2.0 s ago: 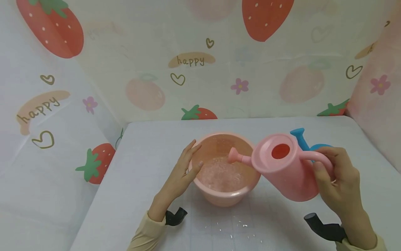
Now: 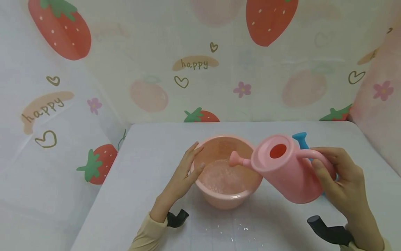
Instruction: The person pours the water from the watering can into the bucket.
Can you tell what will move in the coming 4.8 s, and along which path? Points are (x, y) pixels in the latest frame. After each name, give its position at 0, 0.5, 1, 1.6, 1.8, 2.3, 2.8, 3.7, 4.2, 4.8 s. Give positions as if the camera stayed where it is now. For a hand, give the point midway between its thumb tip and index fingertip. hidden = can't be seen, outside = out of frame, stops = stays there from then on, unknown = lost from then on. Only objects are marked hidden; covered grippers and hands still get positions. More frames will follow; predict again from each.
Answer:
right hand: (302, 152) (300, 151) (299, 151) (298, 151) (298, 151) (297, 152) (298, 152) (296, 150) stops

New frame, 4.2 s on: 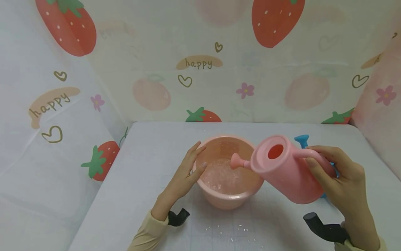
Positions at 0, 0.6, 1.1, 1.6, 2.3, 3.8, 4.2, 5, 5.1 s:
right hand: (297, 153) (294, 152) (294, 152) (293, 151) (292, 150) stops

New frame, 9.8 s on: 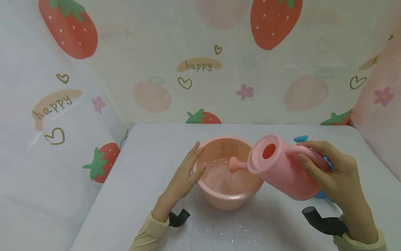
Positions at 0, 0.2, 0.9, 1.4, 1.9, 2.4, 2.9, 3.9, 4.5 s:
right hand: (289, 150) (289, 150) (289, 150) (288, 149) (287, 149) (286, 148) (285, 147) (280, 146) (277, 145)

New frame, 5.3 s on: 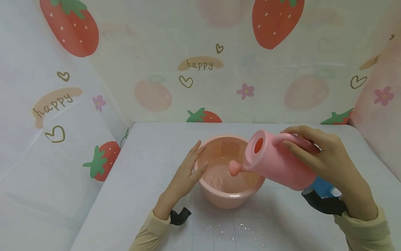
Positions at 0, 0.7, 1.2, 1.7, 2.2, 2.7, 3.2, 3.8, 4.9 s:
pink watering can: (280, 160) (279, 158) (277, 159) (278, 158) (281, 158) (286, 158) (291, 159) (298, 162) (299, 168)
right hand: (276, 142) (272, 140) (268, 140) (271, 139) (274, 139) (279, 137) (286, 137) (297, 140) (303, 150)

